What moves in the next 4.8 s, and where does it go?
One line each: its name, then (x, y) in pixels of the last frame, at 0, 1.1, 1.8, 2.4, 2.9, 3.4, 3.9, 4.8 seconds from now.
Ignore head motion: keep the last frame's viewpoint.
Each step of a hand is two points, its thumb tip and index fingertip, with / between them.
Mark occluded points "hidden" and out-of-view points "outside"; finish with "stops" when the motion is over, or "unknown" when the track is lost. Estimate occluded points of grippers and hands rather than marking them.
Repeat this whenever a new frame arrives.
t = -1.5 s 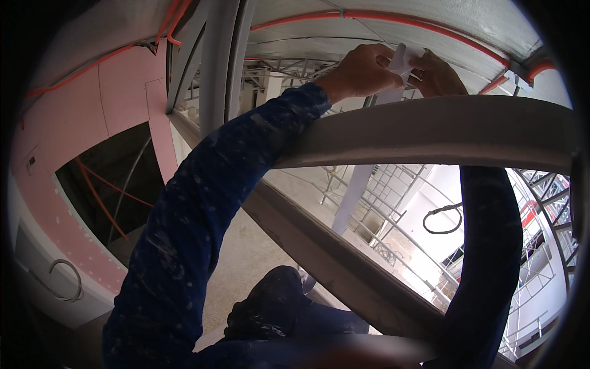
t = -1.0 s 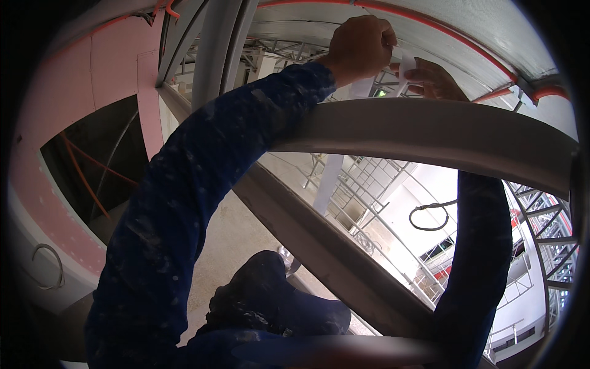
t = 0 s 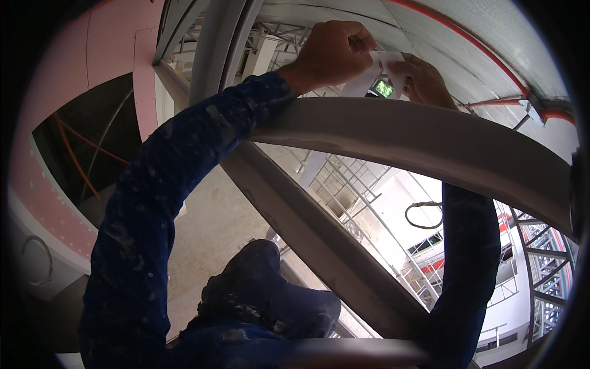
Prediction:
left hand: (366, 55)/(369, 46) (370, 61)/(365, 54) (369, 61)/(365, 57) (369, 60)/(368, 51) (367, 58)/(367, 56) (371, 62)/(366, 58) (364, 65)/(358, 61) (365, 60)/(358, 60)
right hand: (391, 62)/(384, 61) (383, 67)/(380, 60) (385, 72)/(380, 64) (384, 73)/(380, 65) (375, 71)/(371, 74) (372, 88)/(372, 65) (374, 71)/(373, 66) (376, 66)/(369, 65)

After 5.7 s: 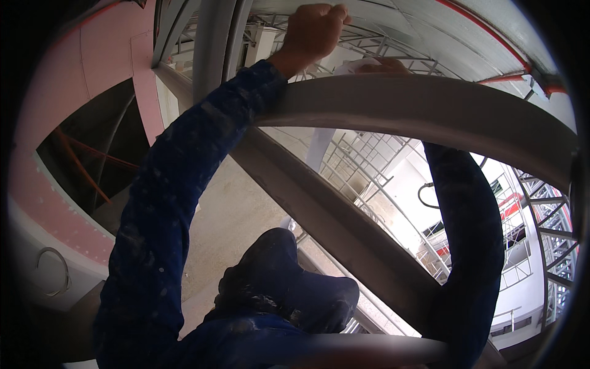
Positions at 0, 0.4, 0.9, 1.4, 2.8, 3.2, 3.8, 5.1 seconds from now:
long white tape strip: (319, 148) (290, 132) (272, 210) (282, 222) (273, 197) (275, 211) (282, 215) (287, 223)
left hand: (348, 19)/(349, 22) outside unknown
right hand: (374, 56)/(363, 58) (297, 130)/(299, 124) (292, 137)/(293, 133) (289, 133)/(289, 134) (291, 119)/(298, 118) (296, 134)/(300, 134) (303, 134)/(302, 134) (313, 143)/(313, 144)

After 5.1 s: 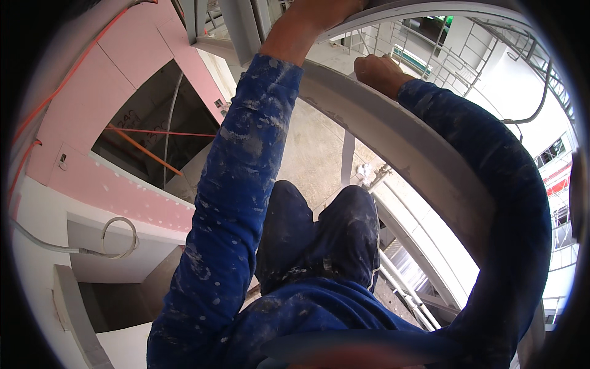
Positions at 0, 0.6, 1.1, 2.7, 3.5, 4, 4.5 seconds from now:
long white tape strip: (348, 152) (353, 154) (350, 154) (351, 139) (350, 144) (349, 150) (347, 151)
left hand: outside outside/(350, 9) outside/(349, 11) unknown
right hand: (360, 72)/(362, 74) (344, 70)/(347, 71) (348, 70)/(348, 72) (354, 64)/(358, 59) (352, 63)/(355, 62) (351, 65)/(351, 68) (355, 72)/(357, 73)

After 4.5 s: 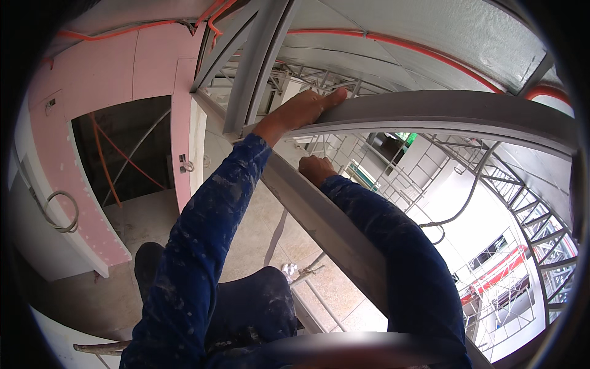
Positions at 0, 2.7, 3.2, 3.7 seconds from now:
right hand: (303, 169)/(304, 171) (302, 193)/(312, 191) (295, 190)/(304, 188) (288, 198)/(294, 198)

